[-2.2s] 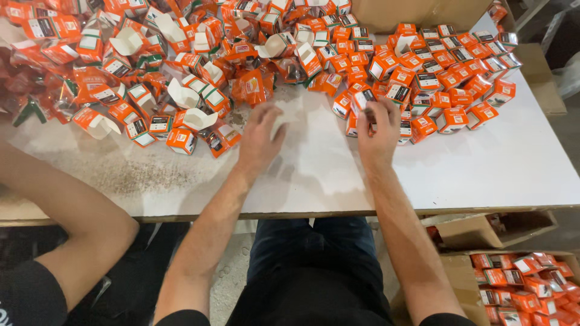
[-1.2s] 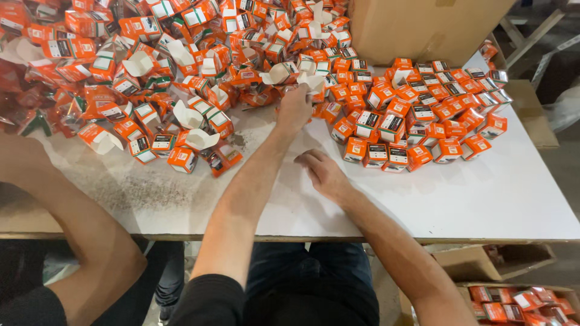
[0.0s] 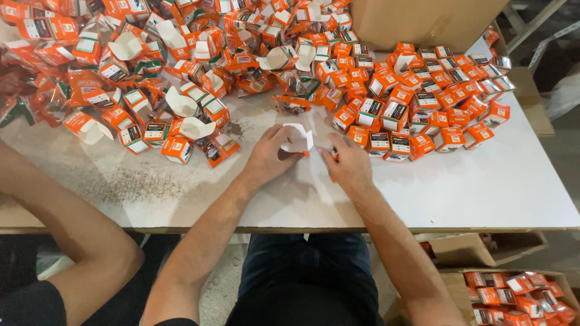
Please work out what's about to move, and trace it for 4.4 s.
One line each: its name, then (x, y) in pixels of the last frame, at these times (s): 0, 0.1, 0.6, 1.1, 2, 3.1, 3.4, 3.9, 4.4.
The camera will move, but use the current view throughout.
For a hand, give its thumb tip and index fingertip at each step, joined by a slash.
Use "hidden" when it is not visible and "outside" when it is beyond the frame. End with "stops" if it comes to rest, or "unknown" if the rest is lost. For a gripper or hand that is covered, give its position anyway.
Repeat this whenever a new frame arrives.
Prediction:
small orange carton: (296, 141) (305, 149) (309, 142) (310, 149) (310, 146) (312, 157) (314, 158) (313, 165) (313, 165)
orange plastic parts packet: (333, 163) (341, 152) (313, 151) (309, 151) hidden hidden hidden hidden hidden
left hand: (300, 157)/(295, 137) (304, 163)/(302, 139) (307, 164)/(310, 134) (308, 165)/(311, 138) (306, 165)/(308, 148) (310, 168)/(302, 145) (312, 172)/(307, 144) (310, 173)/(310, 155) (308, 173)/(309, 155)
right hand: (320, 151)/(331, 132) (327, 146)/(339, 131) (309, 159)/(313, 139) (320, 148)/(320, 140) (311, 161)/(316, 143) (311, 169)/(312, 151) (315, 169)/(314, 153) stops

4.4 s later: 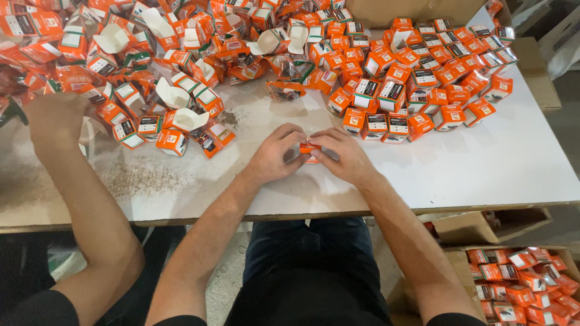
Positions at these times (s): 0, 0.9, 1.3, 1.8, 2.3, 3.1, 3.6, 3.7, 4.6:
small orange carton: (309, 151) (307, 149) (310, 149) (310, 144) (308, 148) (321, 141) (372, 107) stops
orange plastic parts packet: (214, 139) (214, 139) (214, 139) (214, 139) (214, 139) (214, 139) (222, 137) (239, 153) hidden
small orange carton: (184, 120) (184, 120) (184, 120) (184, 120) (184, 120) (184, 120) (183, 123) (203, 127) (250, 106)
left hand: (305, 159)/(305, 140) (300, 158)/(303, 142) (303, 159)/(306, 149) (301, 167)/(306, 153) (299, 162)/(302, 133) (303, 161)/(302, 136) (223, 140)/(208, 125) (233, 150)/(226, 135) (238, 111)/(248, 102)
right hand: (314, 155)/(312, 142) (316, 157)/(317, 149) (317, 159)/(317, 150) (314, 161)/(311, 148) (306, 161)/(304, 147) (326, 153)/(321, 142) (354, 136)/(354, 123) (332, 146)/(330, 135) (262, 181)/(250, 172)

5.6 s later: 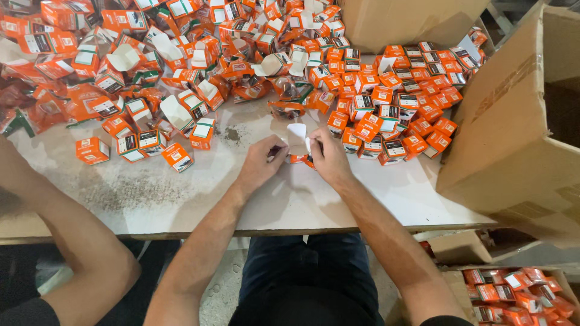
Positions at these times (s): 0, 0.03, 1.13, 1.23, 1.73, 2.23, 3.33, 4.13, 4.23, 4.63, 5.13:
small orange carton: (297, 140) (297, 140) (289, 146) (291, 147) (294, 145) (288, 142) (295, 147) (306, 149) (342, 147) (352, 142) (352, 142)
orange plastic parts packet: (286, 109) (286, 109) (286, 109) (286, 109) (286, 109) (286, 109) (286, 109) (286, 109) (286, 109) (306, 130) (301, 166)
left hand: (288, 150)/(286, 147) (288, 150)/(284, 147) (295, 163)/(293, 128) (297, 164)/(296, 132) (297, 165)/(297, 137) (287, 161)/(288, 139) (290, 158)/(285, 140) (289, 158)/(288, 145) (282, 142)/(281, 131) (300, 134)/(298, 128) (272, 70)/(266, 56)
right hand: (311, 141)/(313, 132) (312, 141)/(313, 133) (300, 160)/(292, 146) (300, 158)/(298, 141) (298, 153)/(297, 146) (289, 157)/(290, 144) (295, 159)/(294, 143) (309, 161)/(310, 145) (340, 158)/(347, 142) (370, 140)/(373, 127) (293, 170)/(292, 153)

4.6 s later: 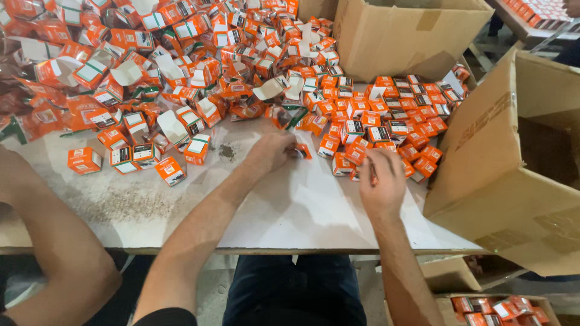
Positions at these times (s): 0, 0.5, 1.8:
orange plastic parts packet: (299, 151) (293, 185) (321, 161)
small orange carton: (270, 88) (272, 89) (294, 147)
left hand: (293, 155)/(292, 148) (269, 93)/(264, 80) (290, 145)/(301, 143)
right hand: (360, 163)/(364, 151) (285, 190)/(284, 172) (306, 157)/(314, 147)

